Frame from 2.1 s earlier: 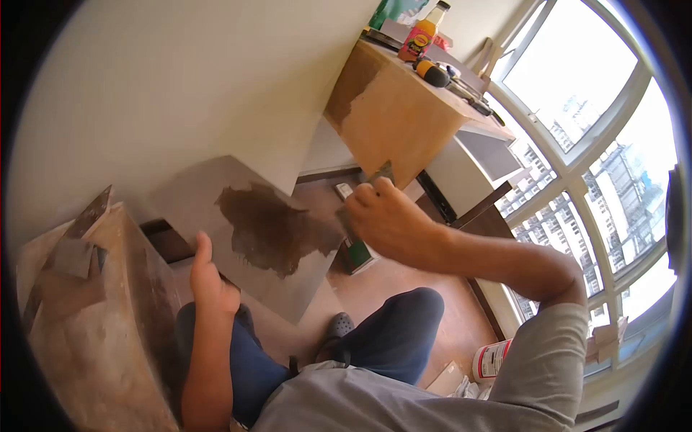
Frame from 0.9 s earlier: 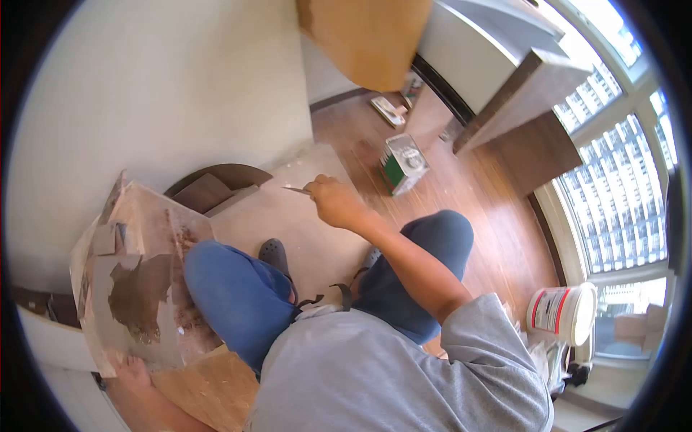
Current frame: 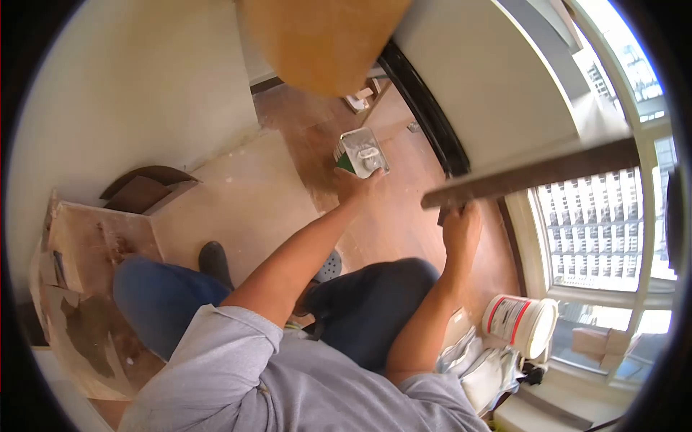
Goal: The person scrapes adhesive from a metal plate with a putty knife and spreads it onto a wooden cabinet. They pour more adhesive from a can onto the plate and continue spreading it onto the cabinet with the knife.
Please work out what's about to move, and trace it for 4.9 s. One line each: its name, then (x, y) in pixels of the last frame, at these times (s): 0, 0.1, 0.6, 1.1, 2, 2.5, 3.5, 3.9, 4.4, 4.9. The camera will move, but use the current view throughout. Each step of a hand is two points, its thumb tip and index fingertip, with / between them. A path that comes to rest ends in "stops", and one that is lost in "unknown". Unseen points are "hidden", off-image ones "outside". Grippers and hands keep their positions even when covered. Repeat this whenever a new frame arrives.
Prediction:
flat dark putty scraper: (444, 212) (450, 189) (443, 193) (446, 184) (441, 175) (444, 181) (331, 148) (327, 145) stops
green contact cement can: (360, 153) (361, 152) (359, 160) (350, 167) (355, 173) (317, 178) (97, 408) (96, 406) stops
left hand: (381, 168)/(337, 164) (387, 158)/(335, 155) (382, 156)/(338, 144) (342, 192)/(336, 141) (328, 183)/(318, 149) (268, 250)/(227, 190) unknown
right hand: (454, 201)/(460, 197) (450, 205)/(459, 198) (451, 211)/(459, 195) (460, 197)/(458, 194) (449, 176)/(455, 172) (451, 180)/(456, 171) (337, 145)/(337, 132) (329, 144)/(332, 132) (328, 140)/(334, 126) (332, 139)/(340, 125)

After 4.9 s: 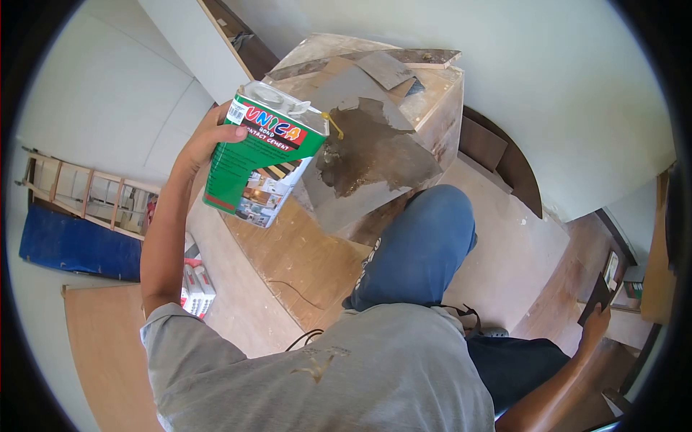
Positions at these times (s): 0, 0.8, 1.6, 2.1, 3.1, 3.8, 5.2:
flat dark putty scraper: (596, 299) (595, 299) (597, 299) (597, 299) (589, 287) (587, 281) (589, 280)
right hand: (600, 301)/(607, 299) (600, 301)/(606, 297) (601, 301)/(607, 298) (601, 301)/(606, 299) (595, 293)/(599, 286) (592, 287)/(596, 279) (593, 287)/(597, 278)

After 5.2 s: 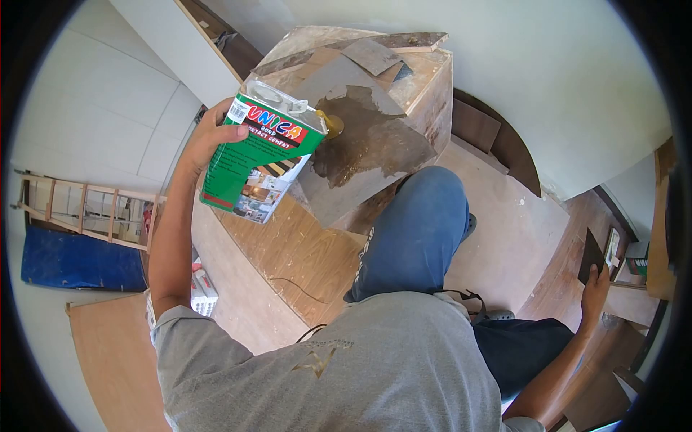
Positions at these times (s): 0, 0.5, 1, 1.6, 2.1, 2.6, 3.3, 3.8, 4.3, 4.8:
flat dark putty scraper: (591, 257) (591, 255) (589, 250) (589, 249) (577, 203) (348, 88) (336, 101) (358, 124) (553, 134) (589, 310)
green contact cement can: (261, 153) (259, 153) (259, 153) (259, 153) (258, 154) (254, 155) (241, 154) (170, 140) (300, 37) (562, 187)
left hand: (246, 126)/(255, 106) (245, 128)/(254, 104) (245, 128)/(254, 105) (245, 129)/(253, 104) (242, 131)/(251, 104) (225, 143)/(236, 105) (199, 150)/(211, 112) (121, 160)/(134, 130) (149, 57)/(198, 14) (590, 198)/(584, 163)
right hand: (596, 264)/(599, 255) (595, 261)/(599, 254) (594, 258)/(602, 251) (595, 257)/(601, 251) (587, 217)/(589, 204) (373, 87)/(362, 80) (368, 92)/(342, 86) (389, 119)/(370, 114) (562, 156)/(560, 143) (591, 319)/(594, 311)

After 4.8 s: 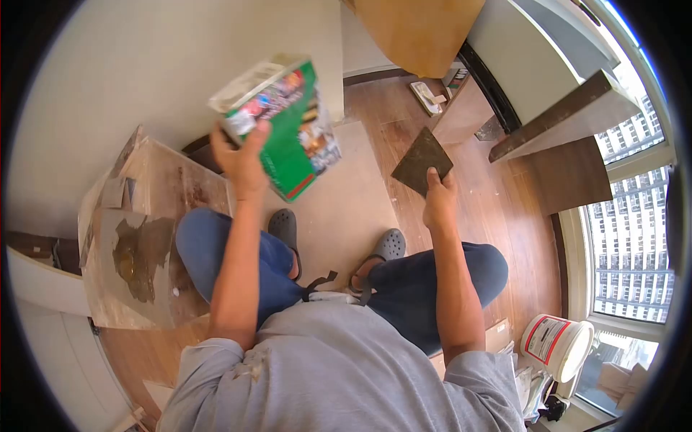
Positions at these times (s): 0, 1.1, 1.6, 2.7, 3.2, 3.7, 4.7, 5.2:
gray adhesive-stained plate: (135, 262) (135, 262) (135, 262) (135, 262) (133, 266) (131, 264) (186, 211) (228, 178)
flat dark putty scraper: (422, 162) (391, 84) (390, 98) (386, 145) (373, 143) (348, 161) (413, 150) (410, 102)
green contact cement can: (281, 127) (356, 117) (352, 125) (347, 129) stops
left hand: (260, 120)/(238, 107) (345, 129)/(328, 100) (340, 136)/(322, 106) (157, 342)/(181, 333) (142, 340)/(164, 323) (148, 323)/(127, 316) unknown
right hand: (433, 164)/(430, 155) (400, 89)/(373, 94) (396, 101)/(371, 105) (394, 148)/(383, 144) (382, 146)/(368, 143) (364, 158)/(355, 155) (428, 153)/(422, 142) (429, 109)/(421, 101)

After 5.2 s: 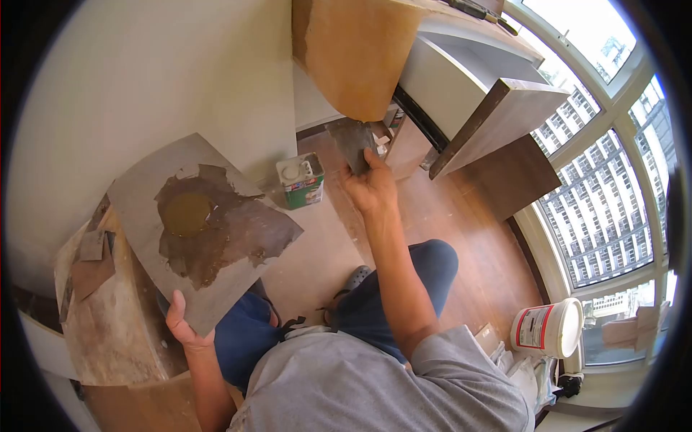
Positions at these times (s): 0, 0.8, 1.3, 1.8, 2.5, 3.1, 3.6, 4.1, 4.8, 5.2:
flat dark putty scraper: (355, 144) (358, 163) (366, 152) (375, 135) (383, 118) (390, 84) (358, 94) (347, 95) (361, 36) (354, 82)
right hand: (370, 147)/(363, 141) (365, 170)/(360, 171) (370, 158)/(369, 158) (386, 146)/(385, 140) (392, 130)/(393, 124) (403, 101)/(403, 94) (380, 98)/(383, 94) (374, 89)/(374, 86) (380, 25)/(388, 22) (387, 69)/(383, 63)

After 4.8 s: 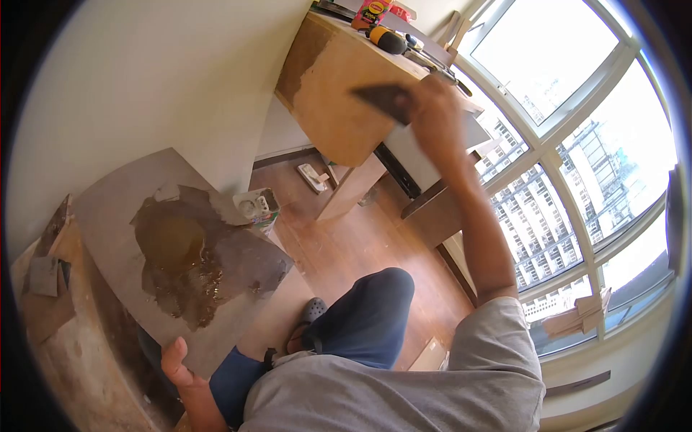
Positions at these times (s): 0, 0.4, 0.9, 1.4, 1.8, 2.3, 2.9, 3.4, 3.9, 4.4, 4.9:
gray adhesive-stained plate: (182, 257) (184, 257) (182, 254) (182, 254) (185, 255) (184, 254) (180, 254) (179, 246) (186, 247) (200, 237) (207, 245)
flat dark putty scraper: (384, 100) (372, 140) (443, 70) (451, 48) (361, 116) (340, 136) (341, 138) (308, 186) (268, 266) (269, 243) (289, 205)
left hand: (175, 340)/(172, 303) (175, 337)/(172, 301) (174, 335)/(172, 299) (177, 336)/(173, 302) (177, 336)/(173, 298) (174, 336)/(174, 299) (178, 338)/(174, 299) (162, 322)/(174, 284) (147, 321)/(164, 275) (164, 306)/(191, 266) (171, 297)/(199, 265)
right hand: (404, 97)/(408, 95) (403, 135)/(400, 129) (472, 76)/(471, 70) (470, 54)/(481, 59) (383, 111)/(391, 104) (362, 128)/(364, 117) (360, 127)/(362, 116) (357, 183)/(332, 172) (308, 270)/(286, 258) (304, 251)/(287, 240) (329, 211)/(314, 199)

